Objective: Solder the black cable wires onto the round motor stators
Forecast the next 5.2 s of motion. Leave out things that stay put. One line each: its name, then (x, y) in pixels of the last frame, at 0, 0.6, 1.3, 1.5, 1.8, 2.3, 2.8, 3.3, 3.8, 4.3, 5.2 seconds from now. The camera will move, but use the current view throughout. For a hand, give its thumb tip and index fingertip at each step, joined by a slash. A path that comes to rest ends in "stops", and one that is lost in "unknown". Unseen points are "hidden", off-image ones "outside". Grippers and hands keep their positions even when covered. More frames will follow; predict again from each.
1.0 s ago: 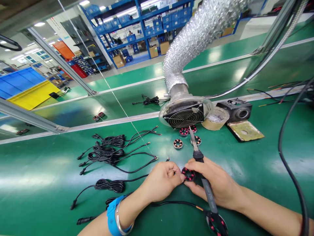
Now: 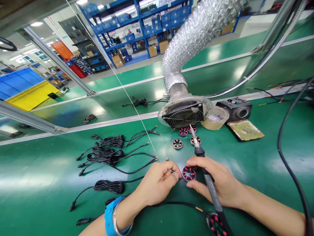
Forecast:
soldering iron: (208, 178) (204, 183) (207, 180) (207, 173) (210, 173) (210, 183) (211, 181) (210, 177) (205, 187) (210, 178) (213, 174)
thin solder wire: (129, 97) (121, 102) (125, 99) (126, 96) (137, 89) (119, 89) (126, 89) (126, 92) (128, 94) (130, 94) (132, 100)
round stator with red coils: (189, 174) (188, 178) (189, 174) (192, 168) (194, 166) (191, 164) stops
bundled black cable: (109, 186) (109, 186) (109, 186) (104, 186) (116, 184) (123, 183) (124, 182) (124, 182) (123, 182) (123, 182) (122, 179)
left hand: (180, 175)/(180, 181) (176, 164)/(175, 174) (186, 182)/(183, 187) (168, 171)/(166, 176) (171, 176)/(170, 177) (188, 176)/(188, 193) (186, 170)/(186, 176) (185, 167)/(185, 175) (186, 173)/(185, 181) (185, 171)/(182, 179) (179, 160)/(178, 166)
right hand: (192, 181)/(188, 165) (195, 183)/(184, 173) (194, 180)/(188, 168) (194, 173)/(190, 159) (194, 172)/(191, 158) (196, 182)/(191, 181) (195, 176)/(192, 172) (193, 173)/(193, 167) (194, 179)/(186, 178) (194, 169)/(189, 167) (199, 166)/(189, 158)

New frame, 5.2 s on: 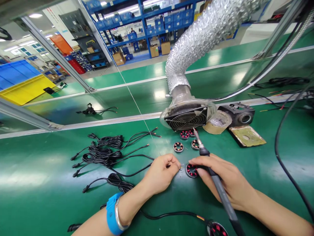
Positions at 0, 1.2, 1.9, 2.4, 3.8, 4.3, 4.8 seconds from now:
soldering iron: (216, 180) (241, 180) (244, 184) (215, 181) (236, 188) (247, 184) (251, 189)
thin solder wire: (133, 100) (134, 104) (134, 104) (133, 103) (127, 103) stops
left hand: (180, 164)/(179, 170) (180, 164)/(178, 173) (181, 164)/(179, 173) (185, 167)/(180, 176) stops
right hand: (201, 172)/(192, 162) (217, 175)/(207, 169) (221, 181)/(210, 172) (195, 169)/(187, 163) (211, 178)/(200, 162) (221, 179)/(211, 174) (224, 183)/(212, 176)

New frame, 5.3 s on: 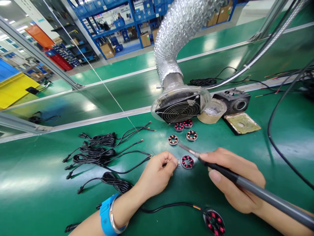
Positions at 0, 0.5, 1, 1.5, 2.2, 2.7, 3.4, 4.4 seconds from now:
soldering iron: (240, 181) (208, 179) (206, 182) (204, 171) (240, 175) (241, 175) (244, 179) (208, 177)
thin solder wire: (114, 98) (115, 97) (115, 96) (114, 96) (111, 97) (111, 97) (111, 97) (108, 95)
left hand: (177, 159)/(175, 168) (179, 165)/(178, 172) (182, 163)/(178, 175) (180, 160)/(173, 169) (179, 159)/(172, 170) (179, 160)/(172, 169) (179, 161)/(173, 170) (174, 160)/(173, 166)
right hand: (212, 171)/(202, 159) (190, 166)/(182, 165) (190, 167)/(181, 166) (188, 164)/(180, 159) (213, 170)/(201, 161) (215, 172)/(205, 170) (217, 174)/(206, 172) (192, 167)/(187, 167)

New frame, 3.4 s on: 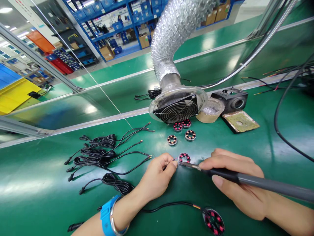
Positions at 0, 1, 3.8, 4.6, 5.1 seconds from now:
soldering iron: (240, 178) (206, 177) (154, 174) (147, 85) (121, 57)
thin solder wire: (109, 100) (106, 98) (55, 142) (95, 90) (87, 100)
round stator with red coils: (184, 159) (183, 159) (138, 162) (137, 93) (111, 97)
bundled black cable: (118, 184) (115, 184) (56, 200) (86, 97) (86, 97)
bundled black cable: hidden hidden (26, 217) (95, 87) (95, 87)
bundled black cable: (154, 94) (154, 94) (154, 94) (111, 107) (70, 112)
bundled black cable: hidden hidden (59, 116) (107, 106) (66, 110)
left hand: (178, 161)/(172, 170) (173, 160)/(172, 166) (42, 212)/(50, 205) (106, 109)/(106, 107) (66, 117)/(68, 112)
right hand: (215, 173)/(203, 171) (191, 167)/(186, 167) (142, 164)/(135, 158) (144, 87)/(147, 84) (120, 62)/(122, 51)

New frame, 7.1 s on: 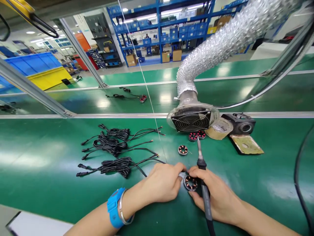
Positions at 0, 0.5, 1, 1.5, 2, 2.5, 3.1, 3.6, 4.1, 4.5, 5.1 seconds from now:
soldering iron: (205, 187) (205, 185) (204, 187) (203, 188) (202, 187) (211, 177) (218, 178) (218, 178) (216, 171) (209, 174) (214, 173)
thin solder wire: (150, 98) (145, 105) (145, 104) (144, 102) (138, 98) (149, 98) (157, 91) (160, 90) (149, 82) (146, 90) (151, 93)
round stator with copper coils: (190, 183) (191, 182) (191, 182) (190, 183) (191, 182) (198, 172) (198, 169) stops
bundled black cable: (118, 168) (118, 168) (118, 168) (118, 168) (118, 168) (118, 168) (128, 172) (129, 175) (133, 174) (132, 172) (129, 171)
left hand: (180, 178)/(186, 172) (181, 174)/(181, 177) (182, 173)/(177, 179) (183, 173)/(179, 179) (186, 185)/(182, 189) (155, 159)/(153, 158) (179, 179)/(173, 182) (189, 167)/(188, 176) (194, 165)/(191, 172) (188, 157)/(185, 168) (192, 166)/(188, 173)
right hand: (197, 190)/(190, 176) (196, 189)/(190, 176) (197, 189)/(189, 179) (197, 190)/(188, 180) (198, 188)/(189, 179) (199, 179)/(197, 165) (204, 177)/(203, 166) (204, 178)/(205, 174) (200, 167)/(202, 160) (194, 172)/(196, 166) (201, 166)/(197, 163)

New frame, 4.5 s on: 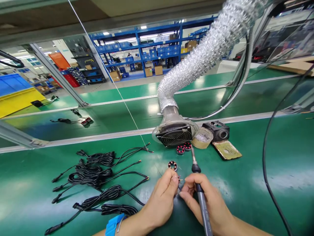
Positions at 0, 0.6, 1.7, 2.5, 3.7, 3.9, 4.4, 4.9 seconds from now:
soldering iron: (200, 191) (204, 190) (234, 185) (233, 194) (207, 194) (204, 194) (202, 190) (205, 189)
thin solder wire: (129, 111) (134, 114) (131, 119) (131, 119) (130, 118) (129, 119) stops
bundled black cable: (118, 210) (115, 209) (120, 200) (122, 199) (120, 202) (119, 202) (119, 202) (123, 201)
left hand: (178, 176)/(177, 188) (183, 185)/(181, 193) (181, 178)/(178, 185) (182, 178)/(179, 185) (182, 180)/(179, 190) (182, 179)/(178, 190) (182, 183)/(180, 189) (181, 181)/(180, 187)
right hand: (186, 192)/(187, 185) (191, 184)/(187, 182) (212, 179)/(206, 178) (214, 188)/(205, 183) (192, 184)/(184, 182) (191, 186)/(182, 181) (190, 188)/(182, 178) (192, 183)/(185, 177)

